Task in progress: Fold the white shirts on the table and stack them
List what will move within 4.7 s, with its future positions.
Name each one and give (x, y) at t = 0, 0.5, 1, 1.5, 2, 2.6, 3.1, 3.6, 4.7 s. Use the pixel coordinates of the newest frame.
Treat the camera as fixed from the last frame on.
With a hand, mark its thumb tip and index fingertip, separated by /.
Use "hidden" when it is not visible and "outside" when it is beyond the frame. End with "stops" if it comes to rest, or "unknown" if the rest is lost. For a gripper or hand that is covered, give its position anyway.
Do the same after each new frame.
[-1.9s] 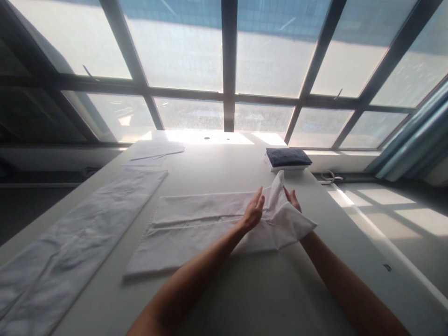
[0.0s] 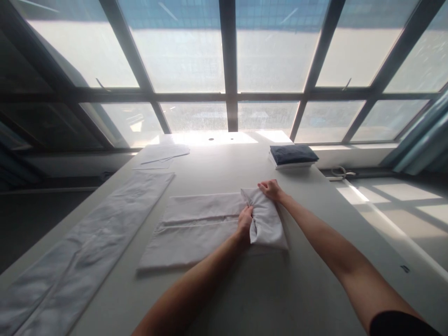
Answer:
left hand: (252, 208)/(254, 205) (255, 199)/(255, 200) (248, 201)/(245, 193) (256, 206)/(256, 195) (254, 207)/(255, 195) (247, 201)/(245, 191) (249, 206)/(250, 194) (196, 213)/(194, 202) (170, 216)/(162, 222)
right hand: (258, 185)/(264, 192) (257, 215)/(256, 204) (246, 255)/(249, 222) (261, 221)/(256, 206) (263, 191)/(262, 184) (255, 231)/(255, 212) (256, 232)/(253, 215) stops

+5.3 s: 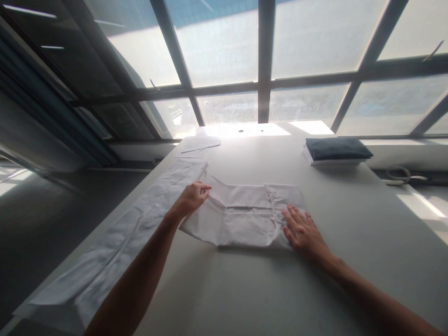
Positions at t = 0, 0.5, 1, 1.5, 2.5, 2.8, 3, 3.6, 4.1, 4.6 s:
white shirt: (242, 215) (265, 215) (264, 215) (264, 214) (264, 215) (269, 216) (268, 215) (268, 213) (267, 213) (258, 213)
left hand: (209, 192)/(213, 189) (256, 209)/(258, 208) (249, 196)/(250, 185) (253, 197)/(252, 186) (262, 206)/(263, 193) (276, 214)/(275, 198) (282, 223)/(282, 205) (272, 218)/(276, 201) (261, 209)/(266, 193) (257, 204)/(260, 190)
right hand: (286, 227)/(281, 210) (285, 226)/(281, 210) (285, 227)/(282, 210) (286, 227)/(282, 210) (267, 197)/(267, 186) (294, 193)/(292, 187) (299, 202)/(300, 194) (292, 202)/(289, 193) (289, 198)/(283, 188) (264, 191)/(263, 179)

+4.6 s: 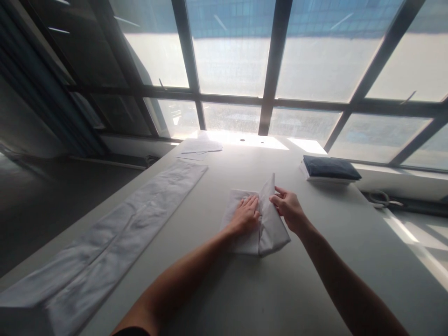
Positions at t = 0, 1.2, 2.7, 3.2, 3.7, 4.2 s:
white shirt: (258, 221) (239, 221) (259, 212) (259, 214) (259, 215) (262, 218)
left hand: (256, 212)/(259, 199) (231, 195)/(230, 184) (264, 205)/(267, 195) (245, 193)/(244, 186) (230, 203)/(230, 199) (241, 215)/(235, 213)
right hand: (269, 199)/(266, 188) (245, 208)/(250, 195) (266, 206)/(268, 196) (275, 222)/(291, 211) (294, 222)/(294, 212) (290, 228)/(286, 221)

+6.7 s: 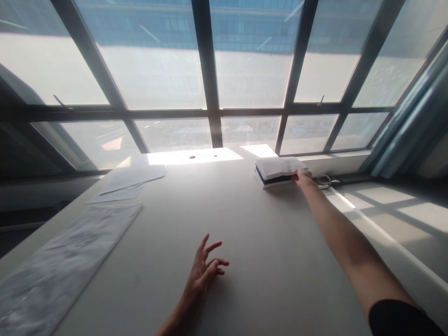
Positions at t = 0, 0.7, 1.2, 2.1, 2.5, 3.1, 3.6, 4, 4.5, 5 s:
white shirt: (59, 266) (59, 266) (59, 266) outside (142, 305) (204, 232) (203, 231) (203, 229) (205, 230) (220, 228)
left hand: (215, 257)/(207, 234) (222, 264)/(227, 250) (221, 272)/(228, 269) outside (177, 285)/(181, 263) (212, 218)/(212, 206) (209, 218)/(213, 213) (217, 220)/(223, 212) (210, 218)/(217, 207) (211, 219)/(217, 210)

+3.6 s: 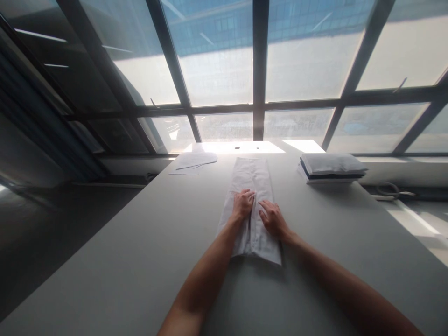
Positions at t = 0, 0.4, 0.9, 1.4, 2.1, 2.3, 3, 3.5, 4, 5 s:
white shirt: (251, 205) (251, 204) (252, 205) (264, 207) (265, 208) (266, 208) (249, 206) (248, 207) (251, 208) (253, 214)
left hand: (252, 198)/(256, 194) (260, 200)/(266, 195) (254, 198)/(260, 190) (254, 199)/(259, 193) (253, 200)/(251, 196) (248, 197)/(250, 192) (206, 188)/(202, 184) (222, 185)/(222, 176) (225, 200)/(222, 193) (229, 254)/(227, 229)
right hand: (260, 212)/(257, 203) (265, 197)/(261, 192) (274, 193)/(267, 195) (304, 191)/(302, 198) (276, 206)/(276, 195) (276, 207)/(276, 196) (276, 206)/(278, 197) (277, 207)/(278, 197) (276, 207)/(277, 197) (268, 255)/(264, 236)

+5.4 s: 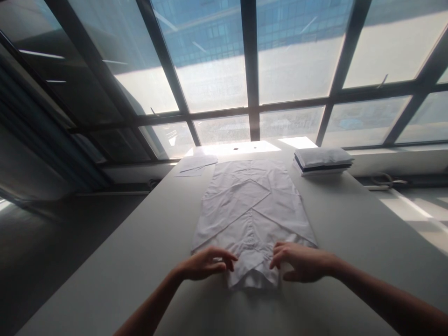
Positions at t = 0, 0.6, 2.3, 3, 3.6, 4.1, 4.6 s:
white shirt: (251, 215) (254, 219) (253, 224) (255, 224) (254, 224) stops
left hand: (230, 262)/(238, 256) (256, 264)/(261, 240) (136, 198)/(130, 189) (179, 220)/(175, 212) (194, 222)/(190, 213) (229, 214)/(228, 205) (229, 213)/(231, 203)
right hand: (282, 268)/(271, 266) (260, 258)/(255, 234) (274, 212)/(273, 205) (274, 214)/(273, 206) (274, 215)/(272, 206) (241, 202)/(239, 200) (237, 187)/(234, 189)

